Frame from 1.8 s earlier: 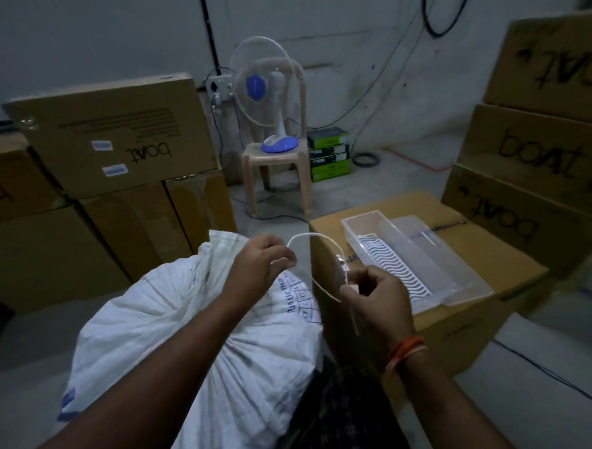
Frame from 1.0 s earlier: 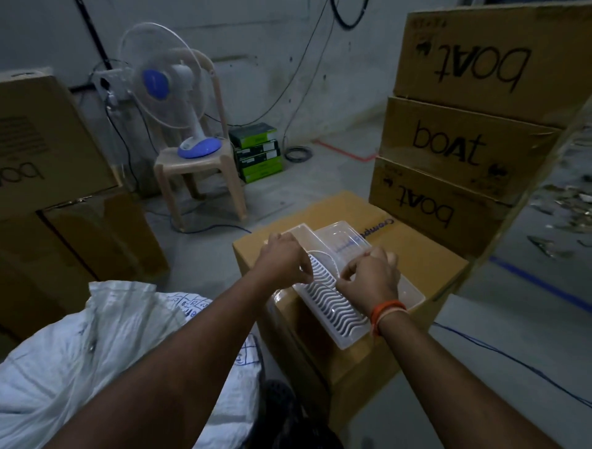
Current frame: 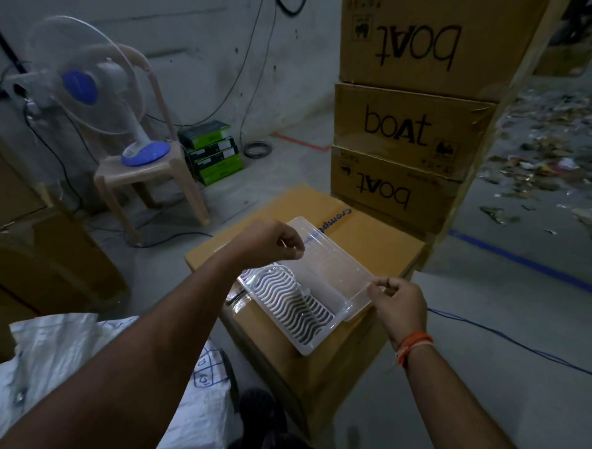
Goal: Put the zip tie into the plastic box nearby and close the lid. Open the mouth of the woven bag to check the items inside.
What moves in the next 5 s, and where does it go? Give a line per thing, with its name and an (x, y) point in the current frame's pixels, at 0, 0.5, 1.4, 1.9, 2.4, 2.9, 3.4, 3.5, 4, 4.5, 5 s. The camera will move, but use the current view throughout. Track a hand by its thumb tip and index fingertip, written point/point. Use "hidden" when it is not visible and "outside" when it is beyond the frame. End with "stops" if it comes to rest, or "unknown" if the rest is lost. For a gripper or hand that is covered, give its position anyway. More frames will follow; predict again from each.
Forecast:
clear plastic box lid: (333, 265) (330, 267) (322, 253) (310, 258) (290, 279) (295, 285) (292, 291) (291, 290) (299, 288) (297, 254) (297, 254)
left hand: (300, 252)/(301, 249) (298, 231)/(305, 229) (285, 200)/(273, 198) (244, 226)/(243, 221) (226, 251)/(226, 244) (232, 242)/(234, 240) (243, 236)/(248, 233) (236, 237)/(236, 233) (253, 277)/(245, 264) (193, 341)/(194, 326) outside
right hand: (366, 285)/(367, 286) (372, 285)/(370, 282) (371, 271)/(373, 260) (334, 307)/(340, 296) (300, 321)/(319, 294) (331, 314)/(347, 294) (337, 292)/(333, 286) (312, 272)/(308, 267) (296, 260)/(287, 258) (237, 298)/(223, 296) outside

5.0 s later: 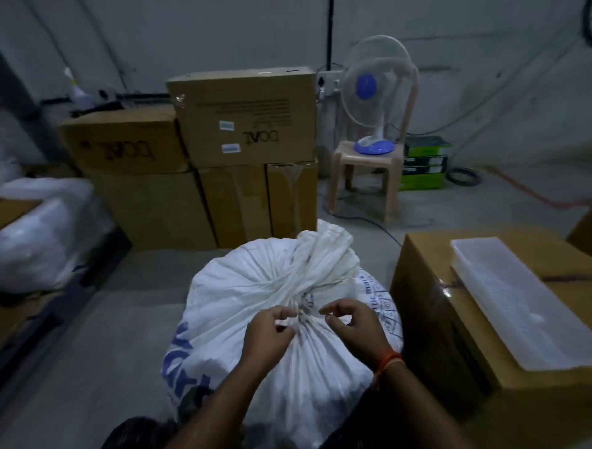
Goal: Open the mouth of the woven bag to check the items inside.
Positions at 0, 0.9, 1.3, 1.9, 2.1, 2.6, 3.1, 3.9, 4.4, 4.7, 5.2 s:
white woven bag: (287, 329) (283, 312) (281, 319) (284, 344) (282, 345) (282, 342) (283, 342) (283, 343) (280, 345) stops
left hand: (295, 327)/(298, 318) (284, 285)/(290, 275) (264, 299)/(265, 293) (226, 334)/(231, 322) (227, 337)/(235, 325) (235, 329)/(243, 316) (229, 316)/(233, 306) (273, 338)/(268, 325) (277, 346)/(274, 336) (273, 369)/(275, 338) (243, 355)/(249, 344)
right hand: (328, 321)/(321, 316) (301, 281)/(303, 266) (306, 301)/(308, 289) (321, 384)/(322, 362) (318, 385)/(317, 362) (314, 383)/(313, 365) (308, 383)/(308, 365) (304, 379)/(303, 360) (279, 378)/(292, 346) (271, 403)/(278, 372) (315, 370)/(308, 356)

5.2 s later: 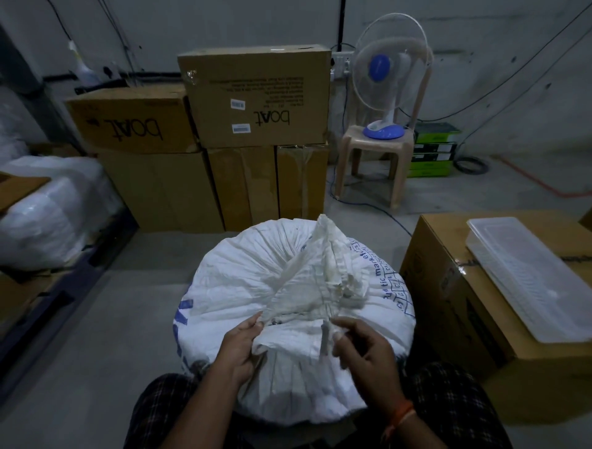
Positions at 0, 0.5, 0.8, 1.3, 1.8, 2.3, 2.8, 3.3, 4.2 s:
left hand: (262, 327)/(267, 317) (260, 326)/(263, 321) (261, 327)/(266, 323) (266, 323)/(272, 317) (243, 285)/(230, 260) (257, 301)/(260, 276) (250, 299)/(251, 281) (258, 303)/(253, 279) (235, 320)/(223, 295)
right hand: (338, 338)/(331, 325) (348, 306)/(347, 291) (330, 278)/(326, 263) (318, 282)/(312, 278) (269, 281)/(265, 271) (270, 285)/(264, 274) (285, 291)/(285, 282) (323, 298)/(316, 283) (379, 318)/(375, 300)

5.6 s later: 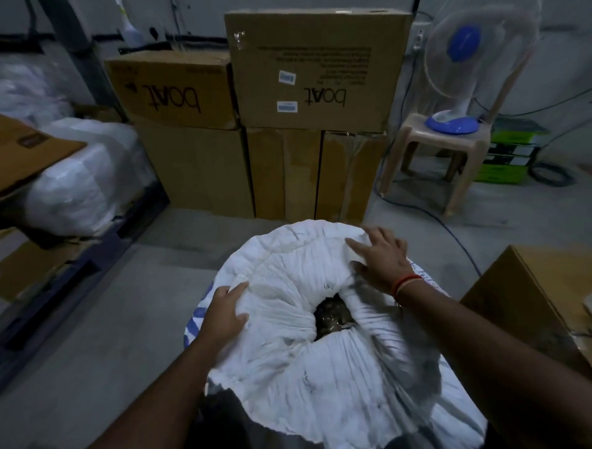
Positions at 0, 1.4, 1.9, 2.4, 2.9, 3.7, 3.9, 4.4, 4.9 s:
white woven bag: (328, 333) (334, 372) (332, 360) (338, 359) (344, 330) (334, 347) (332, 349) (335, 359) (333, 377)
left hand: (248, 317)/(243, 282) (212, 407)/(204, 367) (223, 398)/(216, 363) (253, 295)/(243, 284) (252, 255)/(258, 240) (318, 445)/(317, 354) (306, 445)/(305, 347) outside (276, 352)/(280, 338)
right hand: (354, 264)/(349, 241) outside/(455, 430) (438, 447)/(440, 414) (428, 320)/(427, 314) (425, 279)/(421, 261) (374, 428)/(356, 372) (387, 442)/(363, 373) outside (436, 379)/(431, 368)

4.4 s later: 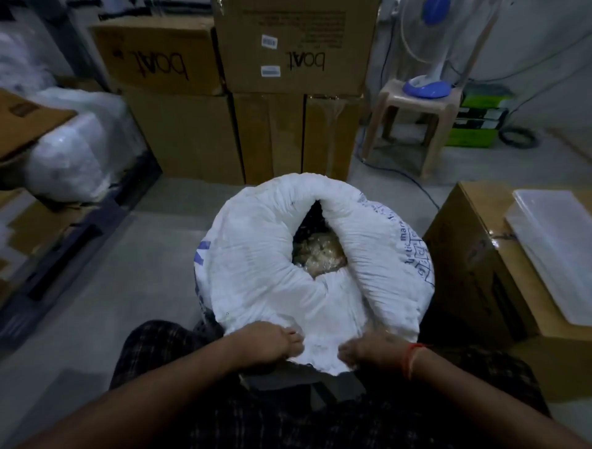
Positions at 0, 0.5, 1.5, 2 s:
left hand: (287, 346)/(299, 342) (268, 256)/(271, 248) (224, 274)/(225, 256) (254, 274)/(242, 250)
right hand: (359, 362)/(349, 361) (387, 267)/(385, 263) (397, 250)/(394, 244) (366, 284)/(368, 267)

